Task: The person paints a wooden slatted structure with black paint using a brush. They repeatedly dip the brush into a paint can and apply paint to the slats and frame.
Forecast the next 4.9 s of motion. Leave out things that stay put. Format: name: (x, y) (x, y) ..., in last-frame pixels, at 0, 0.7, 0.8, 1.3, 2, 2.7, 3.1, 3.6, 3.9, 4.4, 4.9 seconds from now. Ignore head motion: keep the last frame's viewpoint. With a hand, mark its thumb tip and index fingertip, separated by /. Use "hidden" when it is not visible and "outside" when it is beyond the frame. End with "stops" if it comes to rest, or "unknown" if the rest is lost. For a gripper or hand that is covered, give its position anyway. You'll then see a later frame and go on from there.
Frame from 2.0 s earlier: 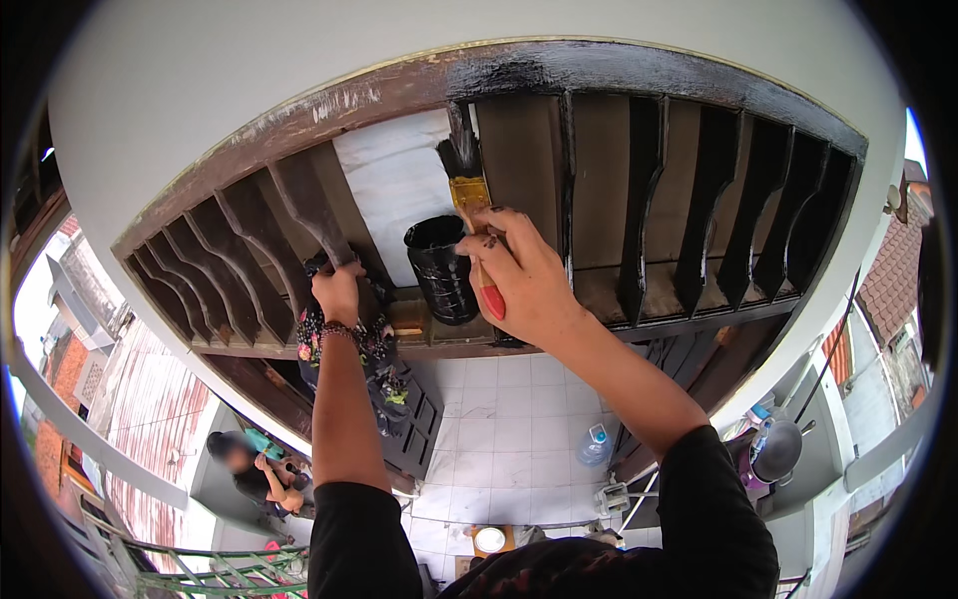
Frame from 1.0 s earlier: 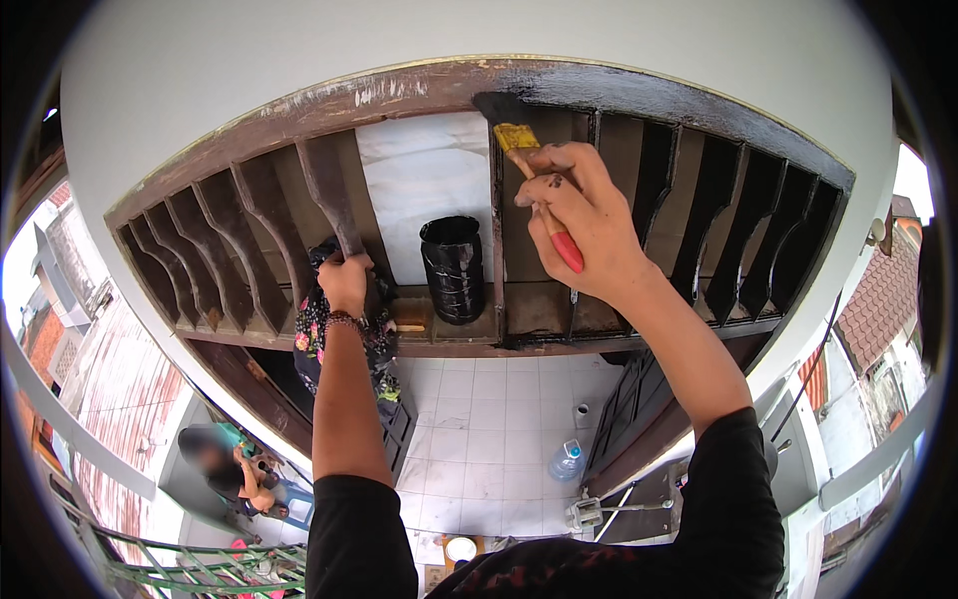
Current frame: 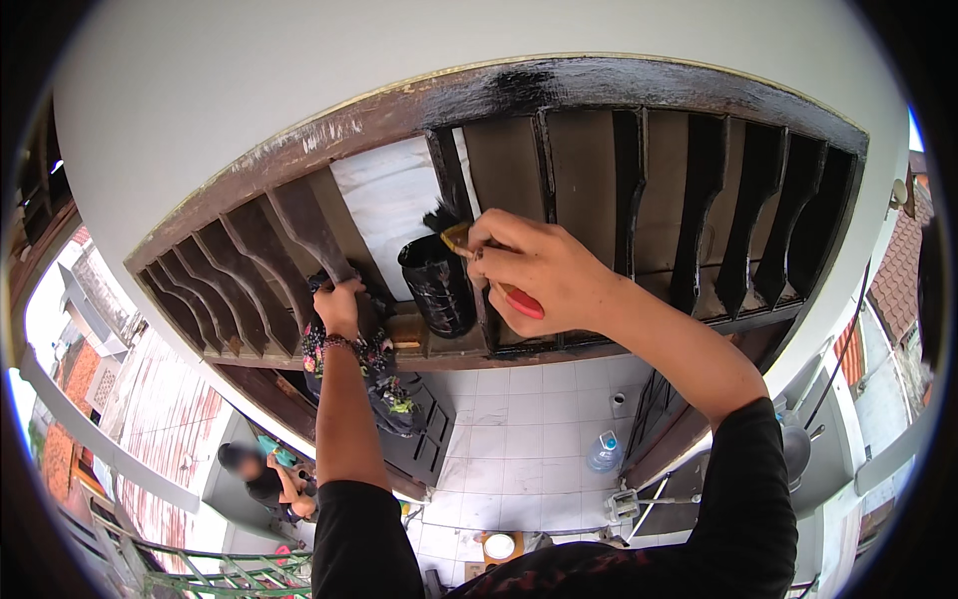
paintbrush with red-tipped wooden handle: (469, 250) (484, 253) (473, 251) (495, 269) (506, 274) (506, 249) (498, 246) (452, 257) (481, 289) (478, 276) (466, 307)
right hand: (503, 270)/(486, 270) (499, 297)/(496, 286) (490, 295)/(487, 284) (524, 279)/(522, 274) (524, 292)/(529, 287) (526, 269)/(529, 265) (490, 271)/(509, 268) (412, 282)/(454, 278) (442, 314)/(478, 311) (465, 313)/(466, 300) (464, 330)/(470, 314)

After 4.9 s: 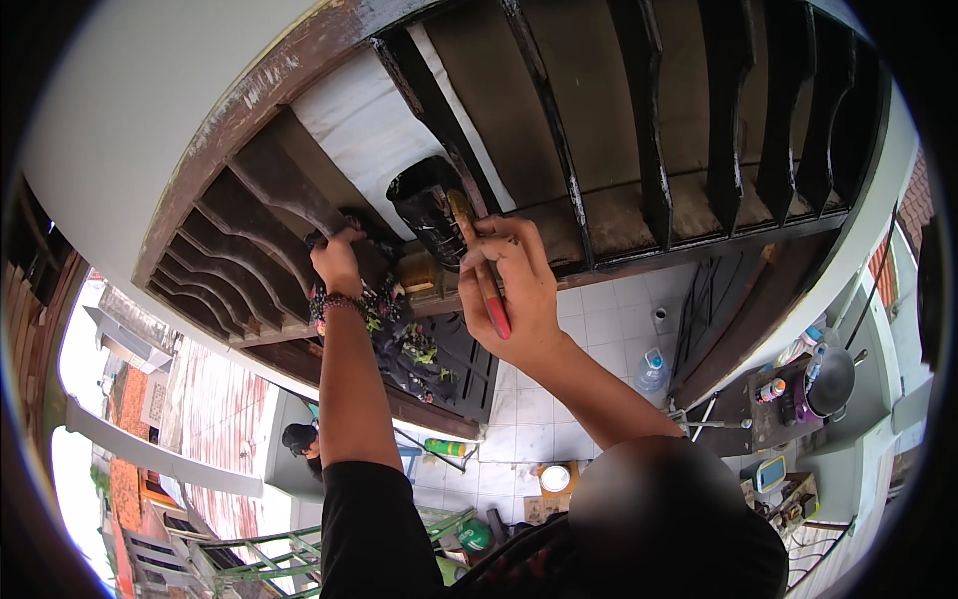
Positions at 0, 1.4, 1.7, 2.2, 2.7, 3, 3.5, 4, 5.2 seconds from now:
paintbrush with red-tipped wooden handle: (467, 234) (515, 169) (514, 189) (515, 128) (514, 201) (513, 204) (484, 283) (471, 226) (497, 265)
right hand: (470, 261)/(470, 241) (521, 178)/(520, 162) (526, 190)/(531, 178) (516, 159)/(524, 147) (532, 200)/(527, 192) (528, 188)/(525, 183) (489, 304)/(473, 293) (488, 264)/(470, 252) (506, 321)/(488, 307)

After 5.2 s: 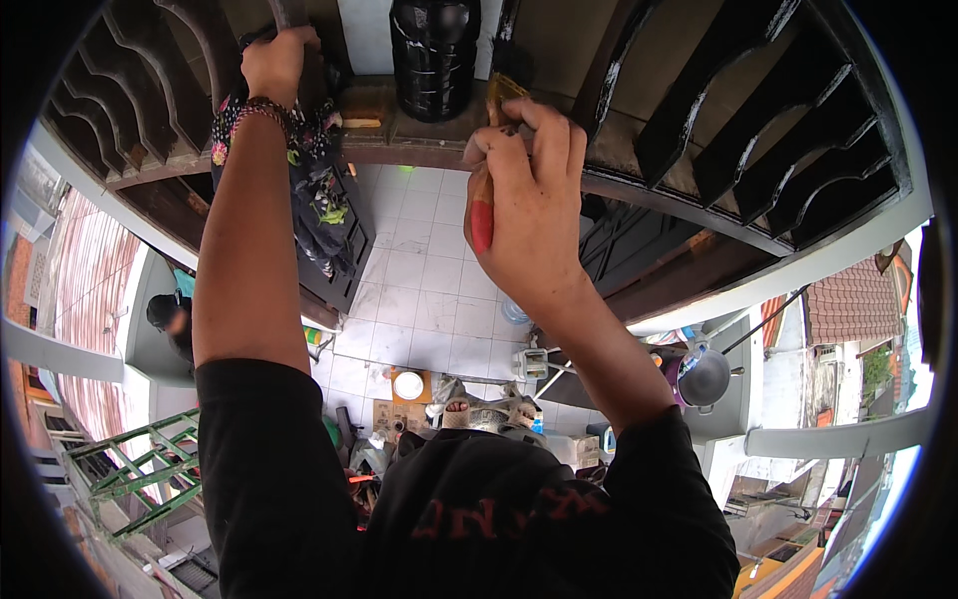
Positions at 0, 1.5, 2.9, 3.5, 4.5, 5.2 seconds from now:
paintbrush with red-tipped wooden handle: (497, 120) (493, 145) (447, 213) (476, 195) (455, 195) (447, 190)
left hand: (310, 37)/(304, 46) (294, 43)/(294, 41) (286, 46)/(289, 45) (291, 44)/(293, 41) (304, 38)/(301, 38) (303, 37)/(300, 38)
right hand: (477, 190)/(469, 164) (474, 175)/(498, 160) (427, 252)/(442, 229) (453, 235)/(475, 221) (416, 228)/(439, 215) (419, 231)/(429, 216)

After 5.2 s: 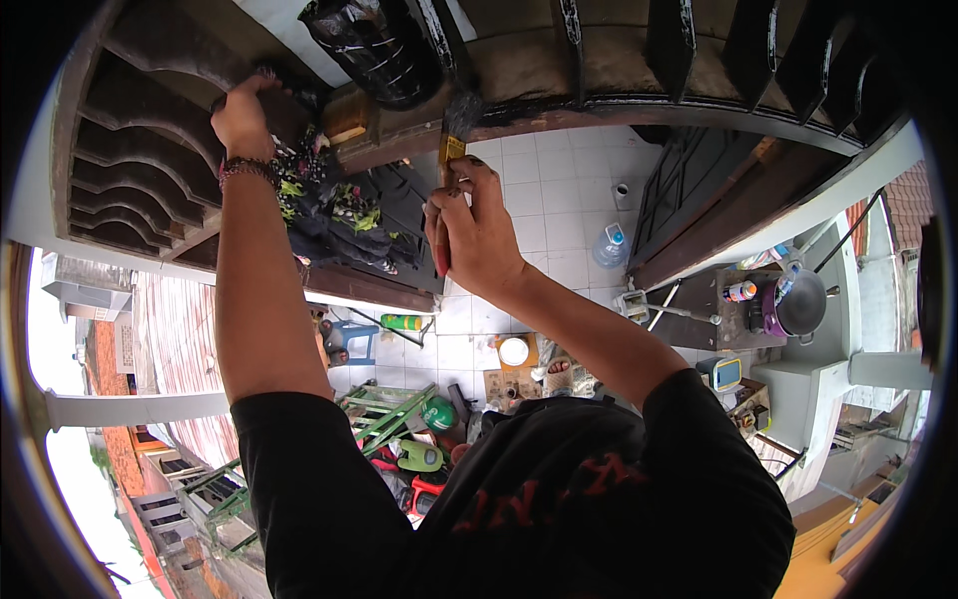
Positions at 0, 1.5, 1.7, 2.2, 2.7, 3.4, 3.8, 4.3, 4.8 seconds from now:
paintbrush with red-tipped wooden handle: (451, 169) (472, 177) (520, 135) (535, 125) (501, 96) (496, 88) (542, 127) (473, 127) (476, 183)
right hand: (437, 218)/(439, 202) (495, 207)/(483, 201) (533, 154)/(524, 145) (536, 147)/(527, 138) (524, 111)/(520, 100) (532, 141)/(511, 138) (575, 175)/(554, 166) (522, 178)/(486, 175) (505, 216)/(478, 202)

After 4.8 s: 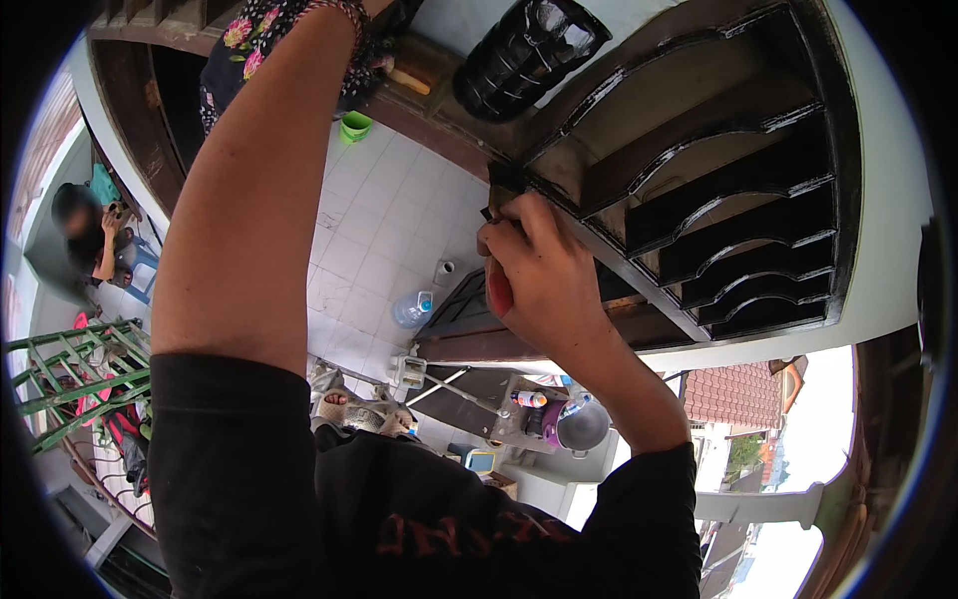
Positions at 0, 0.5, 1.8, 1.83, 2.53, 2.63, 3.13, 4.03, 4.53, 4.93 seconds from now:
paintbrush with red-tipped wooden handle: (500, 222) (500, 201) (522, 121) (535, 111) (632, 95) (605, 107) (594, 122) (528, 200) (512, 345) (498, 454)
right hand: (498, 262)/(496, 240) (484, 238)/(494, 212) (510, 134)/(531, 122) (516, 129)/(537, 116) (616, 101)/(618, 88) (588, 134)/(579, 105) (578, 138)/(580, 122) (531, 214)/(535, 203) (510, 354)/(516, 351) (490, 513)/(493, 515)

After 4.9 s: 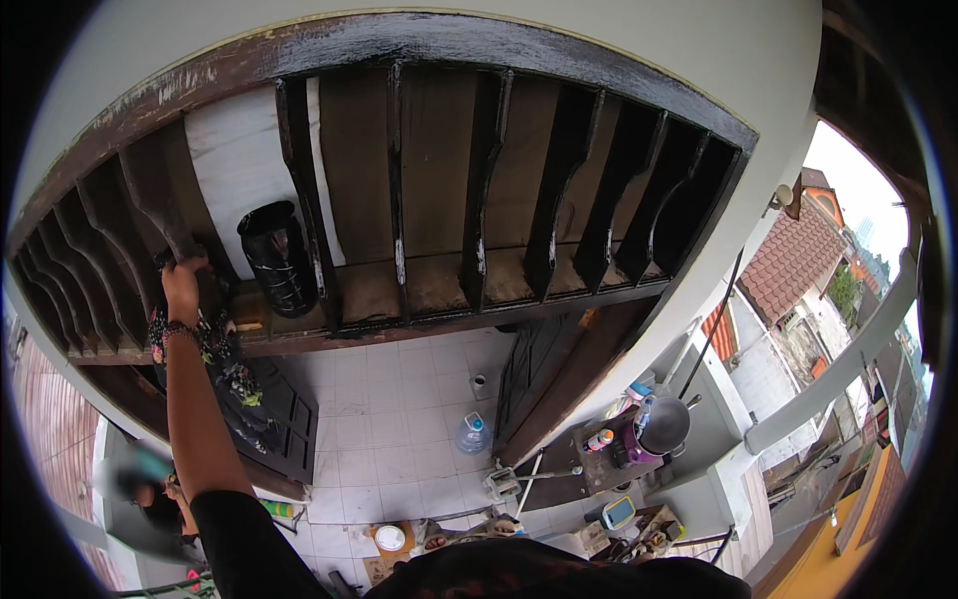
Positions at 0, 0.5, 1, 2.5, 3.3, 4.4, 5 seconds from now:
paintbrush with red-tipped wooden handle: (562, 517) (621, 559) (645, 533) (266, 68) (266, 197) (286, 213) (269, 171)
left hand: (202, 261)/(204, 256) (196, 259)/(198, 259) (198, 253)/(198, 257) (221, 257)/(221, 258) stops
right hand: (626, 559)/(633, 559) (609, 558)/(612, 555) (631, 546)/(633, 541) (256, 37)/(284, 20) (246, 183)/(260, 170) (272, 208)/(279, 205) (280, 138)/(278, 134)

